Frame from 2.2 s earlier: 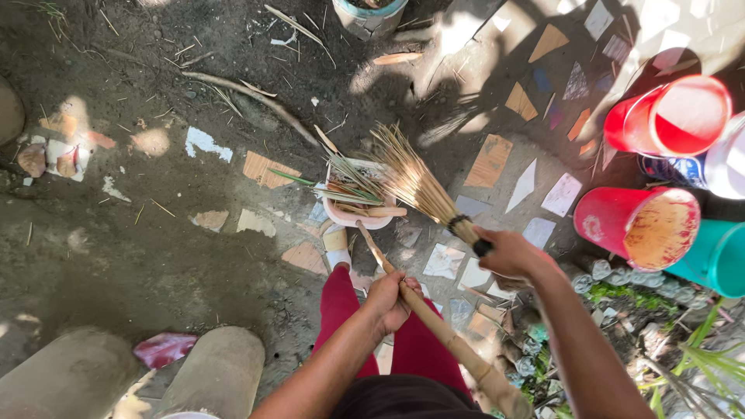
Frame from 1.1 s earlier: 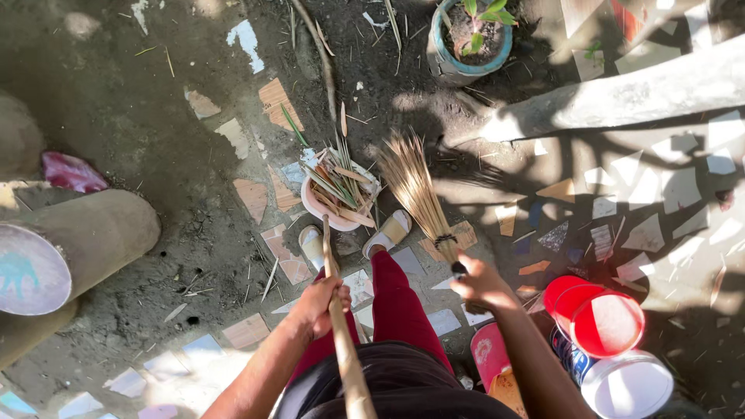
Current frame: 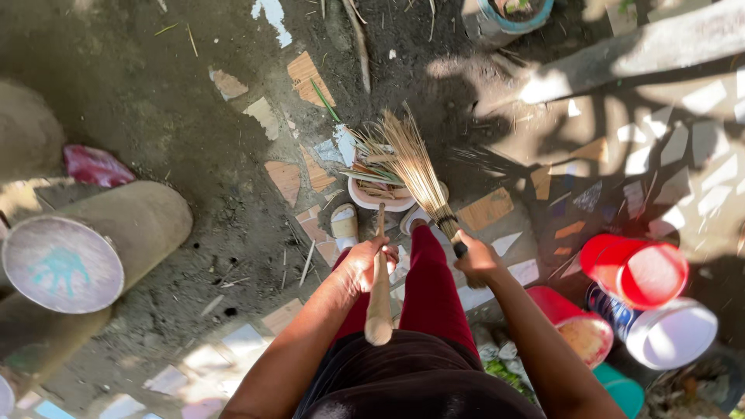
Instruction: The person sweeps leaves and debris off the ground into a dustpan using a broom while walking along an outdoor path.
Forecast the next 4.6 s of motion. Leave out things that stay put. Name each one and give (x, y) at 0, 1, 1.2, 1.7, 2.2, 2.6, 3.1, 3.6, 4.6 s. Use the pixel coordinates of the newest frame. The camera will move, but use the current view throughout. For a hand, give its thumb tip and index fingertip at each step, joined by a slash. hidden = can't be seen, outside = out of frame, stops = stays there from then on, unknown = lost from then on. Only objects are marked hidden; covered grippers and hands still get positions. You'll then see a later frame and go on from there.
straw hand broom: (424, 186) (453, 216) (414, 227) (350, 124) (413, 237) (399, 208) (318, 147) (323, 211) (465, 26)
white dustpan with long wooden handle: (381, 193) (363, 205) (351, 217) (313, 219) (299, 207) (289, 194) (274, 208) (238, 201) outside
pile of dry narrow leaves and twigs: (375, 172) (370, 186) (353, 196) (312, 201) (299, 192) (294, 177) (273, 190) (239, 188) outside
left hand: (387, 238)/(385, 245) (320, 261)/(318, 271) (326, 273)/(323, 283) (297, 280)/(298, 287) (274, 264)/(281, 269) (263, 251)/(260, 259) (261, 274)/(260, 281) (255, 263)/(251, 272) outside
right hand: (459, 264)/(463, 229) (447, 282)/(464, 257) (410, 284)/(424, 255) (382, 191)/(384, 175) (463, 327)/(465, 285) (380, 234)/(381, 236) (365, 213)/(361, 182) (374, 276)/(364, 236) (474, 89)/(475, 98)

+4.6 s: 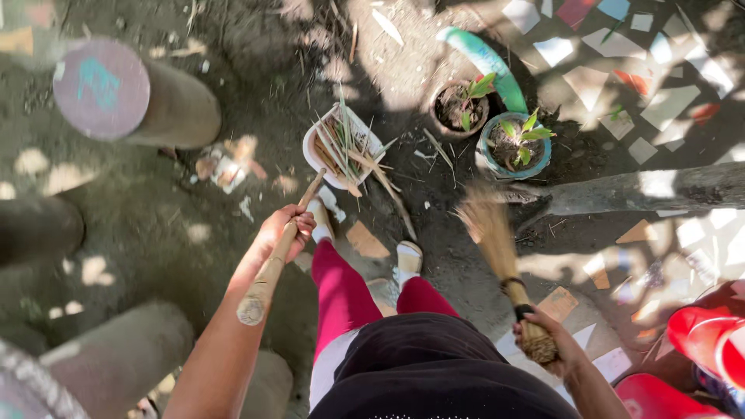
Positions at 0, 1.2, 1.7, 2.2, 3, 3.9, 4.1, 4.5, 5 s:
straw hand broom: (501, 258) (372, 41) (344, 20) (316, 46) (289, 54) (292, 69) (333, 74) (326, 100) (301, 118)
white dustpan with long wooden handle: (339, 155) (289, 35) (260, 28) (244, 38) (226, 47) (223, 77) (223, 72) (227, 74) (214, 98)
pile of dry narrow leaves and twigs: (346, 145) (300, 26) (266, 18) (248, 27) (227, 38) (224, 69) (227, 61) (233, 61) (223, 83)
left hand: (303, 206)/(299, 213) (248, 91)/(249, 96) (259, 72)/(260, 74) (250, 76)/(253, 80) (231, 91)/(231, 94) (239, 104)/(241, 108) (225, 110)/(226, 113) (219, 125)/(218, 130) (207, 148)/(206, 153)
right hand: (524, 317)/(525, 308) (371, 106)/(390, 87) (386, 57)/(390, 37) (338, 87)/(351, 70) (323, 100)/(336, 82) (347, 101)/(335, 78) (394, 116)/(391, 93) (328, 139)/(334, 136) (283, 149)/(295, 149)

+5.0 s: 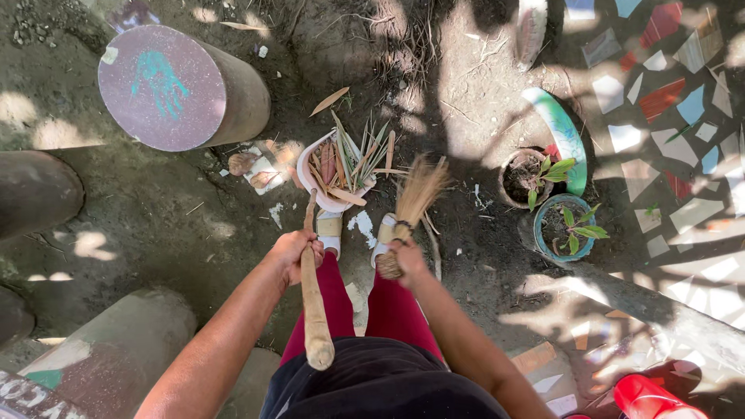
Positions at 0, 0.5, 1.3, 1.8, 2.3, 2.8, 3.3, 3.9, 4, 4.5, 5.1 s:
straw hand broom: (411, 209) (430, 229) (346, 125) (378, 198) (323, 206) (317, 132) outside outside outside outside outside
white dustpan with long wooden handle: (332, 177) (310, 176) (283, 184) (279, 188) (273, 189) (198, 86) outside outside outside outside outside
pile of dry narrow leaves and twigs: (345, 163) (323, 164) (284, 170) (280, 173) (278, 176) (194, 59) outside outside outside outside outside
left hand: (316, 235)/(315, 240) (286, 246)/(285, 247) (292, 256)/(296, 256) (287, 265)/(289, 262) (276, 266)/(273, 267) (186, 242)/(187, 240) outside outside outside outside outside
right hand: (390, 243)/(395, 237) (416, 253)/(420, 243) (381, 202)/(387, 175) (410, 283)/(418, 244) (327, 273)/(342, 239) (338, 255)/(366, 197) (326, 37)/outside outside outside outside outside

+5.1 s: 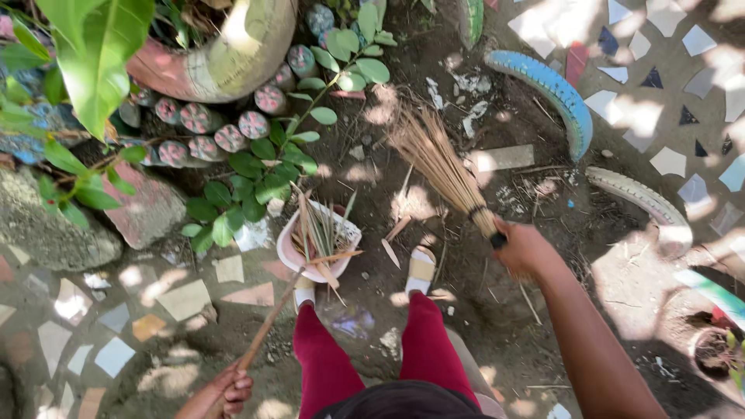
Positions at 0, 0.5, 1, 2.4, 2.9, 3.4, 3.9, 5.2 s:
straw hand broom: (455, 184) (357, 159) (329, 181) (363, 273) (445, 245) (451, 307) (423, 301) (382, 331)
white dustpan with long wooden handle: (315, 247) (255, 219) (232, 222) (252, 274) (308, 260) (327, 258) (333, 254) (348, 257)
pile of dry narrow leaves and twigs: (320, 236) (260, 209) (239, 213) (259, 267) (316, 256) (334, 254) (341, 251) (357, 254)
left hand: (238, 364)/(249, 357) (153, 350)/(174, 334) (106, 344)/(133, 325) (82, 409)/(109, 388) (211, 318)/(217, 314) (247, 312)/(241, 318) (237, 315)/(240, 311) (257, 303)/(260, 298)
right hand: (498, 254)/(497, 218) (385, 204)/(384, 182) (352, 235)/(351, 208) (385, 317)/(384, 303) (433, 297)/(451, 278) (458, 394)/(467, 360) (397, 376)/(422, 351) outside/(374, 397)

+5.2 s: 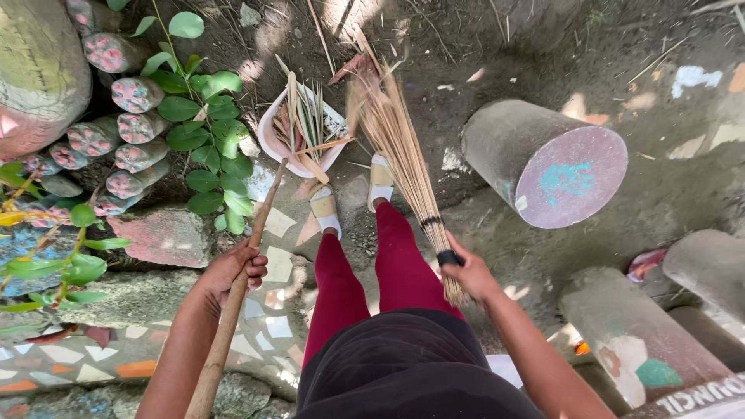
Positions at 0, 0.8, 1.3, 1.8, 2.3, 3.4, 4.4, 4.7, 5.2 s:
straw hand broom: (407, 172) (414, 94) (363, 149) (333, 183) (355, 96) (392, 147) (335, 173) (325, 215) (376, 229)
white dustpan with long wooden handle: (300, 136) (289, 164) (267, 170) (253, 182) (251, 182) (258, 196) (250, 188) (261, 203) (344, 209)
pile of dry narrow leaves and twigs: (306, 126) (290, 152) (271, 161) (255, 173) (255, 173) (261, 182) (251, 171) (265, 194) (356, 200)
broad reddish-brown leaf: (359, 68) (359, 68) (238, 111) (225, 164) (223, 168) (235, 181) (223, 170) hidden hidden
left hand: (258, 252)/(259, 245) (269, 270)/(270, 265) (264, 275)/(264, 272) (253, 278)/(254, 274) (259, 276)/(260, 272) (269, 280)/(270, 276) (275, 269)/(272, 268) (251, 298)/(252, 302) (253, 304)/(249, 307)
right hand: (444, 271)/(448, 233) (445, 175)/(450, 146) (440, 228)/(424, 187) (390, 246)/(382, 203) (394, 161)/(393, 125) (439, 235)/(441, 191) (360, 244)/(370, 209) (360, 299)/(370, 259) (376, 326)/(394, 288)

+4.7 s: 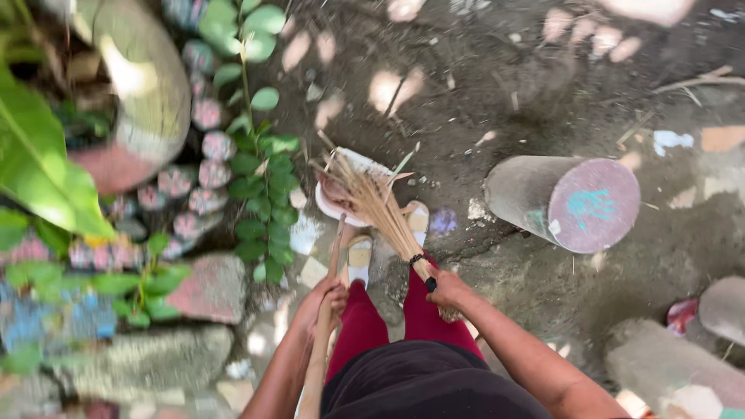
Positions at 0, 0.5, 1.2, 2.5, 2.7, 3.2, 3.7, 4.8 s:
straw hand broom: (390, 221) (453, 206) (618, 158) outside outside outside outside outside
white dustpan with long wooden handle: (352, 193) (445, 165) (625, 92) outside outside outside outside outside
pile of dry narrow leaves and twigs: (356, 185) (454, 157) (639, 81) outside outside outside outside outside
large dark red leaf: (682, 314) (682, 314) (682, 314) (682, 314) (682, 314) (682, 314) (682, 314) (703, 281)
left hand: (337, 281)/(336, 287) (363, 255)/(358, 259) (512, 164)/(505, 168) outside outside outside outside outside
right hand: (426, 298)/(430, 262) (453, 308)/(465, 270) (589, 266)/(603, 231) outside outside outside outside outside

